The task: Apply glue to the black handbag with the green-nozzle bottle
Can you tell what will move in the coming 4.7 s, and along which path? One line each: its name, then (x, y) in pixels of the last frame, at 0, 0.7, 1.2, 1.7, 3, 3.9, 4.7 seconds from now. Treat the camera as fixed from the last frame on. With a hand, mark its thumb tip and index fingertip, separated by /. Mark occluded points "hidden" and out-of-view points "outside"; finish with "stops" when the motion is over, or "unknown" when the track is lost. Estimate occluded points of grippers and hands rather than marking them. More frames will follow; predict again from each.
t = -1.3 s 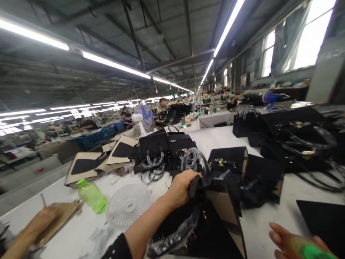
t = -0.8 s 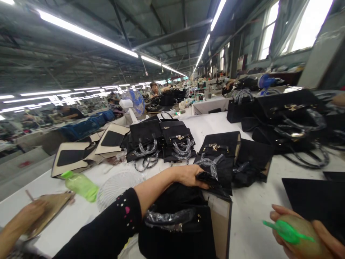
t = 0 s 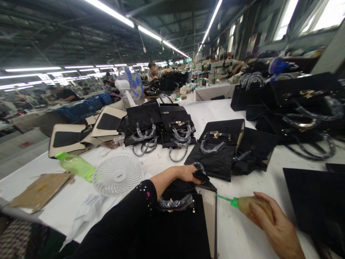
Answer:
black handbag with plastic-wrapped handles: (183, 223) (183, 224) (184, 225) (183, 228) (181, 232) (180, 233) (180, 235)
glue bottle with green nozzle: (252, 207) (246, 201) (248, 202) (251, 221) (252, 228) (260, 255) (259, 250)
right hand: (253, 203)/(255, 196) (249, 198)/(248, 190) (248, 197)/(247, 190) (249, 209)/(247, 203) (253, 223)/(250, 215) (259, 244)/(254, 234) (261, 246)/(257, 235)

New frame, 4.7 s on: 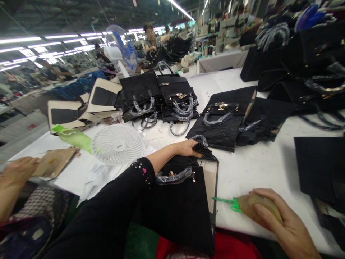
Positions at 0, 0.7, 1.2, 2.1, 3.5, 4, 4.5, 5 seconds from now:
black handbag with plastic-wrapped handles: (181, 197) (180, 198) (180, 197) (192, 164) (189, 165) (189, 163) (188, 169) (188, 173)
glue bottle with green nozzle: (256, 208) (257, 226) (259, 228) (255, 187) (255, 173) (255, 170) (254, 177) (255, 184)
left hand: (201, 159)/(204, 156) (202, 159)/(203, 156) (202, 159)/(204, 156) (198, 145)/(200, 143) (192, 146)/(198, 146) (193, 146)/(199, 146) (192, 155)/(200, 154) (191, 162)/(198, 162)
right hand: (259, 204)/(256, 196) (261, 217)/(255, 207) (259, 219)/(254, 210) (258, 185)/(258, 176) (255, 171)/(255, 164) (256, 169)/(256, 163) (255, 174)/(253, 169) (255, 178)/(253, 173)

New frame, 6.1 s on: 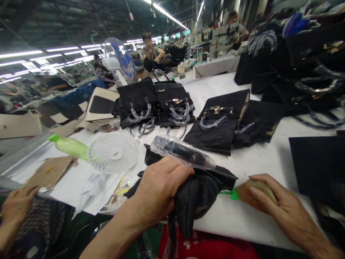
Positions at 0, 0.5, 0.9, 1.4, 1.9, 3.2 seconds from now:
black handbag with plastic-wrapped handles: (187, 187) (188, 189) (187, 190) (189, 195) (187, 198) (186, 197)
glue bottle with green nozzle: (254, 194) (258, 192) (254, 196) (259, 201) (261, 199) (259, 195)
left hand: (181, 181)/(192, 179) (183, 186)/(195, 179) (184, 185)/(196, 178) (184, 192)/(202, 184) (181, 199)/(197, 189) (181, 200)/(193, 200)
right hand: (254, 187)/(251, 181) (255, 188)/(252, 181) (255, 189)/(252, 181) (257, 192)/(254, 188) (260, 192)/(257, 186) (256, 188)/(254, 185)

